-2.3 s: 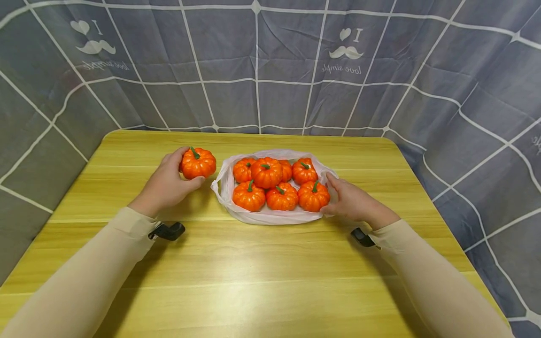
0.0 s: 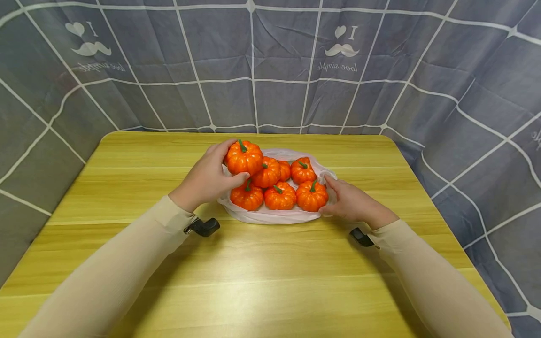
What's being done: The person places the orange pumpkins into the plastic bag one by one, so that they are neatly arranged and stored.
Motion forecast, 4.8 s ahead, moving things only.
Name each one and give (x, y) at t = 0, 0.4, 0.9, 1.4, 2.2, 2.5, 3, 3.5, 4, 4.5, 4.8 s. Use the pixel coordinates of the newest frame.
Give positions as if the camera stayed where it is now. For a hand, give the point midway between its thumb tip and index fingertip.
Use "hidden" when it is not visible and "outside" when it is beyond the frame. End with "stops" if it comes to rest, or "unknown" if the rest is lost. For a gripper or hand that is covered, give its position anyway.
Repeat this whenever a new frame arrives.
small orange pumpkin: (244, 159) (269, 156) (297, 168) (300, 174) (301, 173) (301, 173) (299, 175) stops
left hand: (241, 156) (266, 155) (293, 166) (293, 175) stops

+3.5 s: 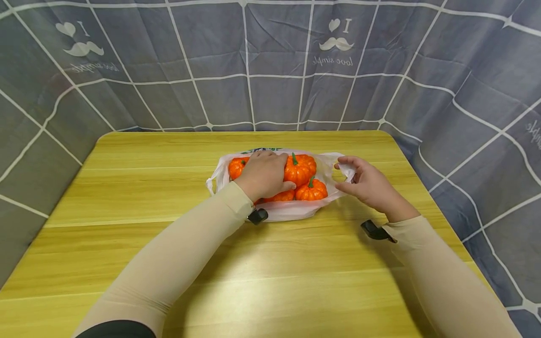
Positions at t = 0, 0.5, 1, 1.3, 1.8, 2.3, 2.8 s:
left hand: (289, 171) (289, 169) (289, 170) (288, 170) (285, 168) (265, 167) (240, 169)
right hand: (334, 173) (332, 173) (333, 172) (332, 171) (333, 168) (334, 164) (336, 159)

